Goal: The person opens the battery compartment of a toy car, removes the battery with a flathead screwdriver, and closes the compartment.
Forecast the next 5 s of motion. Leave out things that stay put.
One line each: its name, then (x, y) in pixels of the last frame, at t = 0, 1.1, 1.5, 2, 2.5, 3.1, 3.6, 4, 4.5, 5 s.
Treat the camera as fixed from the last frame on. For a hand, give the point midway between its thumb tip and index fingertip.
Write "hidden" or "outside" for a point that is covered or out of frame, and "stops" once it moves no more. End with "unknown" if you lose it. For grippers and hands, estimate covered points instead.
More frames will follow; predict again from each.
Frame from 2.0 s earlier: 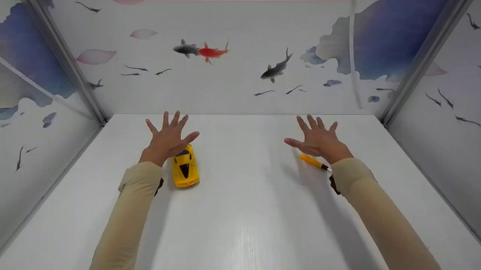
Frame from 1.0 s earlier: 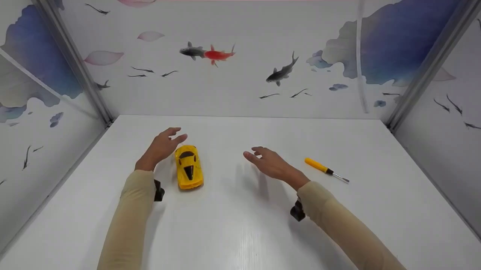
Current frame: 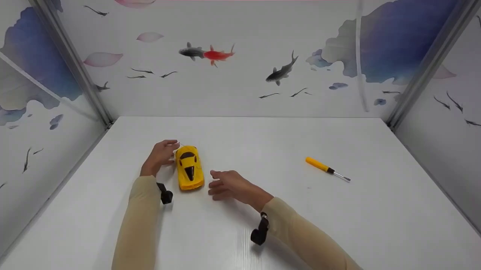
yellow toy car: (189, 168) (189, 169) (192, 169) (206, 165) (221, 162) (239, 155) (247, 157) (253, 155) stops
left hand: (183, 144) (182, 150) (181, 150) (190, 151) (202, 153) (217, 151) (224, 154) (229, 151) stops
right hand: (216, 176) (207, 182) (212, 180) (228, 172) (251, 163) (274, 151) (281, 150) (286, 148) (288, 149) (288, 154)

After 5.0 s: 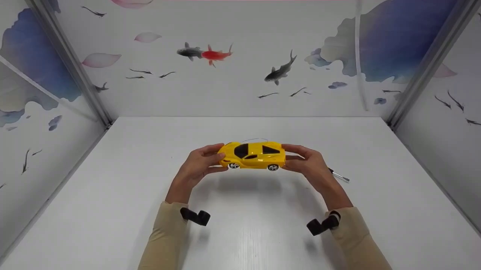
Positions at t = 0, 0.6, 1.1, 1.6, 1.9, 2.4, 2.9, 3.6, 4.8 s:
yellow toy car: (252, 155) (253, 153) (256, 149) (259, 147) (260, 148) (260, 152) (261, 153) (260, 152) (257, 157)
right hand: (286, 155) (284, 156) (287, 152) (292, 148) (292, 146) (294, 145) (294, 143) (292, 144) (284, 155)

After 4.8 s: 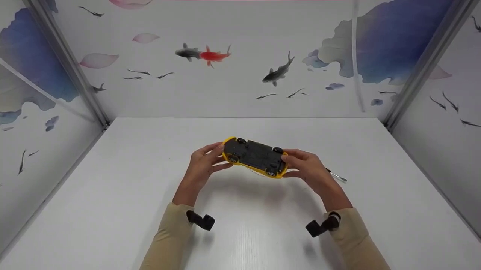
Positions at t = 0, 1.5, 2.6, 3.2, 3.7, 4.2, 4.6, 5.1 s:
yellow toy car: (255, 157) (252, 152) (245, 157) (248, 160) (251, 163) (252, 165) (255, 171) (257, 179)
black battery cover: (256, 156) (252, 151) (246, 157) (249, 160) (251, 162) (253, 165) (255, 170) (257, 178)
left hand: (229, 146) (235, 143) (235, 148) (240, 149) (242, 149) (243, 152) (246, 158) (248, 166)
right hand: (282, 155) (274, 160) (265, 167) (266, 166) (266, 164) (267, 163) (271, 163) (268, 168)

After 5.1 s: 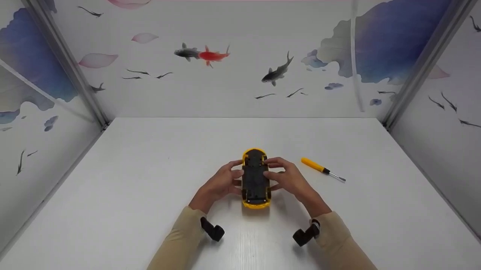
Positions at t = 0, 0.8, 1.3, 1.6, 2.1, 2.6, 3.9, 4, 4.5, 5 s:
black battery cover: (256, 178) (256, 184) (257, 185) (257, 185) (257, 185) (258, 183) (266, 170) (268, 169) (280, 164) (296, 166)
left hand: (247, 166) (249, 173) stops
right hand: (267, 168) (266, 175) (267, 176) (267, 177) (268, 177) (268, 177) (279, 161) (281, 161) (293, 157) (306, 158)

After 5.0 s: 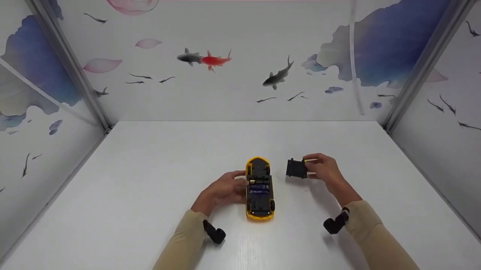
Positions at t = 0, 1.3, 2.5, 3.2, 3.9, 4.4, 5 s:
yellow-handled screwdriver: (324, 167) (324, 167) (324, 167) (316, 163) (315, 160) (304, 155) (299, 154)
right hand: (307, 160) (305, 170) (314, 157) (317, 162) (317, 153) (313, 146) (305, 150)

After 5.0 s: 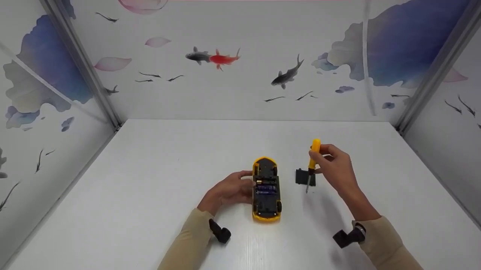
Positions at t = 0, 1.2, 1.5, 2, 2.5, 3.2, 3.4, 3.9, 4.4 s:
yellow-handled screwdriver: (312, 165) (292, 171) (291, 173) (291, 175) (293, 181) (302, 180) (301, 178) (298, 172) (289, 174)
right hand: (313, 151) (300, 161) (299, 163) (297, 167) (297, 174) (311, 172) (310, 171) (306, 165) (295, 168)

